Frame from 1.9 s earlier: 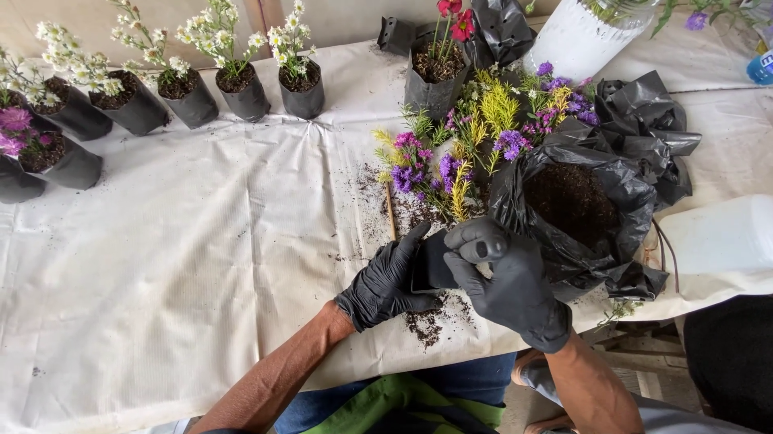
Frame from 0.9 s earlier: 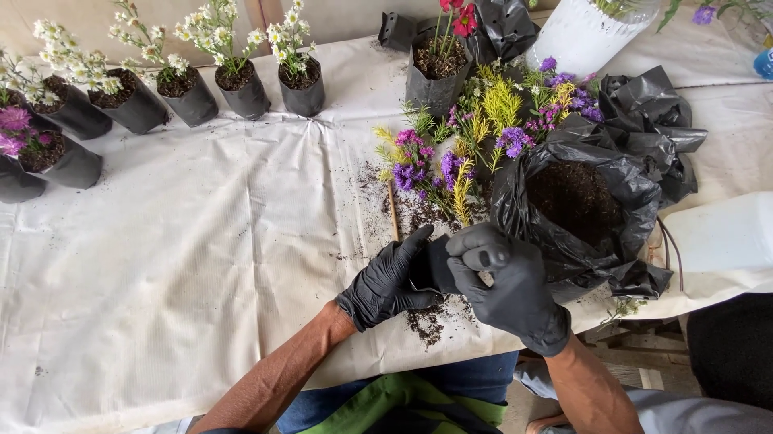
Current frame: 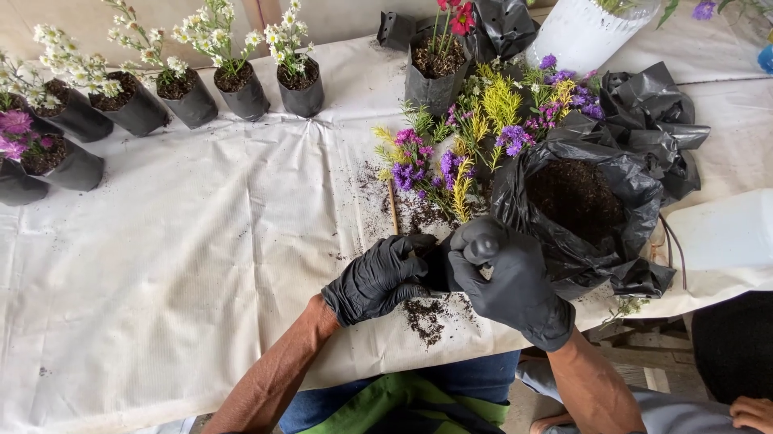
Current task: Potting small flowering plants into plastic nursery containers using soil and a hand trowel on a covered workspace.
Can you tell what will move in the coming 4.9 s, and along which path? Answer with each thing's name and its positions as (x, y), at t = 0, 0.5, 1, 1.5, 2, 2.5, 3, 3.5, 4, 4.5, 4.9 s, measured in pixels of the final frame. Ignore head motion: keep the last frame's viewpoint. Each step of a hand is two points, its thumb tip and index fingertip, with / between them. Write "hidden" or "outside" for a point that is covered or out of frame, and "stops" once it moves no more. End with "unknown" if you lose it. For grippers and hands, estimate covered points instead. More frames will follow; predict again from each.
black hand trowel: (467, 253) (470, 257) (469, 263) (470, 263) (480, 263) (476, 262) (470, 266) (677, 271) (553, 290) (477, 254) (469, 258)
left hand: (436, 290)/(429, 273) (435, 266)/(440, 262) (431, 302)/(432, 263) (435, 319)/(440, 242) (431, 302)/(436, 235) (426, 301)/(435, 233) (427, 299)/(433, 231) (423, 303)/(434, 238) (439, 286)/(449, 261) (437, 263)/(446, 234) (446, 265)/(451, 269)
right hand: (460, 242)/(457, 250) (463, 239)/(470, 263) (455, 248)/(469, 272) (456, 249)/(476, 271) (456, 255)/(479, 276) (451, 262)/(465, 262) (465, 262)/(485, 283) (717, 276)/(707, 278) (551, 279)/(561, 302) (464, 269)/(459, 260) (446, 252)/(460, 262)

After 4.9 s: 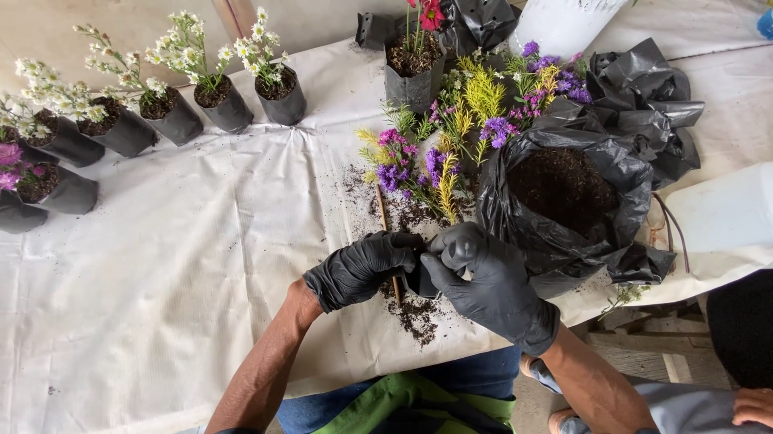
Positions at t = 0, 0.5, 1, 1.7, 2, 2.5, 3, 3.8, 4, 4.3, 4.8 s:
black hand trowel: (451, 257) (454, 260) (680, 226) (681, 239) (629, 219) (636, 221) (629, 275) (508, 287) (488, 288) (468, 285) (459, 283)
left hand: (430, 264)/(436, 268) (416, 255)/(420, 263) (392, 255)/(412, 253) (392, 250)/(409, 239) (396, 251)/(413, 241) (397, 250)/(414, 242) (394, 251)/(408, 242) (392, 249)/(406, 243) (393, 256)/(409, 243) (417, 308)/(426, 242) (424, 285)/(433, 234)
right hand: (428, 252)/(441, 261) (438, 259)/(449, 260) (693, 211)/(696, 212) (690, 231)/(705, 235) (622, 208)/(638, 205) (651, 216)/(665, 219) (662, 275)/(671, 275) (515, 276)/(516, 279) (492, 281)/(493, 283) (463, 278)/(469, 282) (449, 289)/(459, 292)

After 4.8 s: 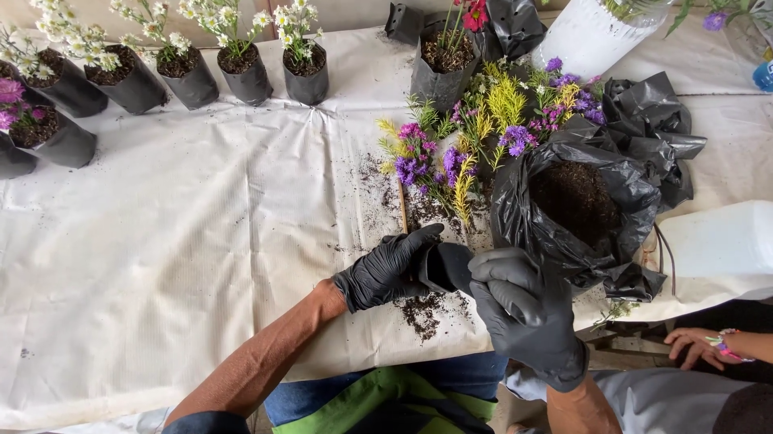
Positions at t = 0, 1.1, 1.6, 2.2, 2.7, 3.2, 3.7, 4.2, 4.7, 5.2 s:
black hand trowel: (478, 280) (472, 278) (470, 280) (470, 278) (467, 275) (473, 280) (490, 282) (498, 304) (548, 307) (481, 285)
left hand: (429, 281)/(444, 231) (419, 284)/(441, 236) (419, 283)/(440, 231) (429, 275)/(440, 234) (419, 282)/(434, 227) (423, 267)/(437, 242) (421, 284)/(438, 230) (439, 232)/(441, 258) (435, 250)/(444, 257) (418, 281)/(440, 242)
right hand: (468, 285)/(478, 289) (467, 283)/(476, 280) (461, 278)/(471, 279) (467, 275)/(481, 288) (462, 271)/(474, 282) (467, 271)/(484, 288) (484, 273)/(494, 278) (496, 291)/(504, 297) (545, 286)/(548, 307) (480, 272)/(487, 278)

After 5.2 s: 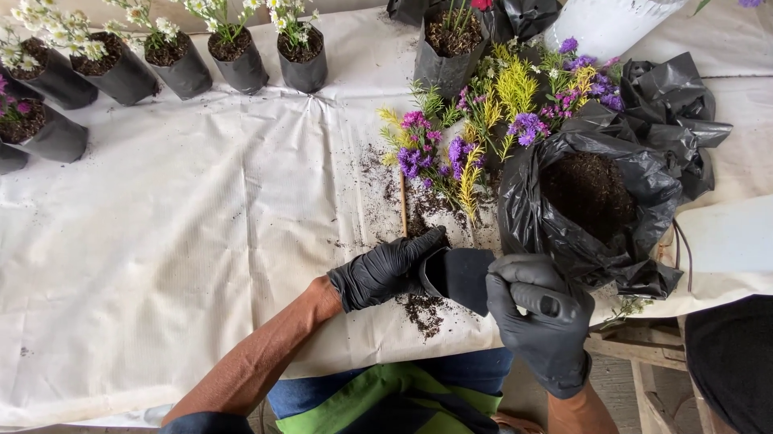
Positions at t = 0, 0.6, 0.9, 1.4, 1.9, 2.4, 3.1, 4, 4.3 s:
black hand trowel: (490, 287) (493, 293) (574, 320) (660, 198) (649, 197) (685, 256) (653, 229) (565, 299) (535, 296)
left hand: (424, 278)/(447, 237) (427, 284)/(444, 236) (433, 261)/(450, 241) (435, 261)/(450, 248) (431, 290)/(447, 247) (427, 263)/(443, 244) (425, 293)/(446, 246) (424, 285)/(449, 245) (434, 258)/(451, 248)
right hand: (490, 273)/(498, 279) (487, 279)/(497, 294) (581, 306)/(594, 336) (671, 193)/(681, 202) (665, 195)/(675, 200) (691, 250)/(715, 253) (676, 238)/(684, 238) (584, 296)/(586, 294) (536, 294)/(547, 296)

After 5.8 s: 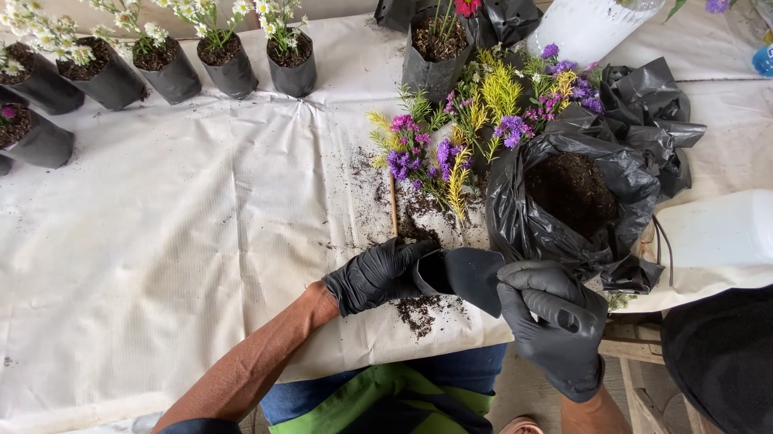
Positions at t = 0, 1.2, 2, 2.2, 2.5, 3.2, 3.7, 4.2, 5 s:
black hand trowel: (505, 289) (658, 227) (650, 244) (635, 229) (629, 227) (657, 282) (546, 301) (524, 295) (509, 290)
left hand: (429, 262)/(441, 248) (428, 297)/(446, 244) (427, 251)/(438, 247) (429, 299)/(447, 244) (430, 271)/(441, 244) (426, 273)/(442, 247) (429, 248)/(448, 255) (433, 267)/(440, 248) (436, 239)/(445, 244)
right hand: (498, 280)/(506, 284) (665, 215)/(658, 224) (678, 256)/(704, 258) (630, 222)/(638, 225) (646, 229)/(653, 230) (681, 285)/(690, 292) (562, 299)/(566, 294) (527, 292)/(531, 291) (507, 286)/(509, 284)

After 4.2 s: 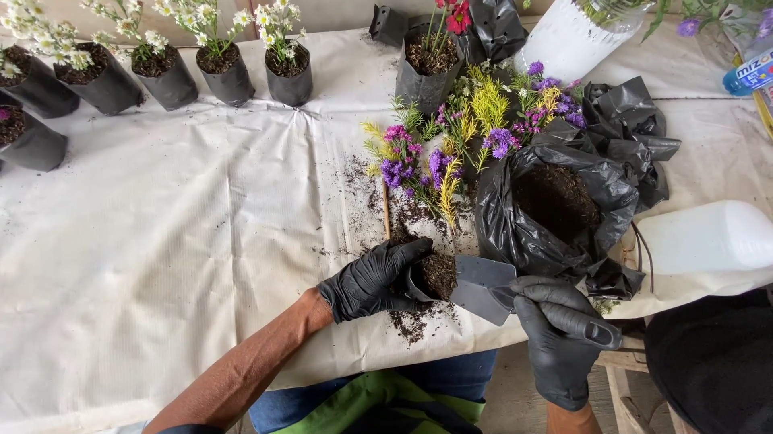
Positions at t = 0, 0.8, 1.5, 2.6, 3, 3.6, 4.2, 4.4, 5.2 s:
black hand trowel: (515, 298) (501, 292) (499, 298) (497, 296) (505, 297) (510, 302) (495, 294) (489, 292) (541, 316)
left hand: (426, 272)/(433, 253) (430, 244)/(438, 249) (429, 240)/(438, 251) (430, 238)/(432, 255) (430, 244)/(436, 249) (431, 253)/(436, 252) (433, 240)/(431, 256) (430, 240)/(432, 257) (420, 301)/(432, 239)
right hand: (518, 295)/(521, 293) (498, 288)/(500, 286) (495, 294)/(501, 294) (502, 292)/(507, 289) (509, 296)/(515, 291) (513, 298)/(528, 296) (500, 286)/(503, 285) (493, 283)/(495, 285) (544, 307)/(550, 308)

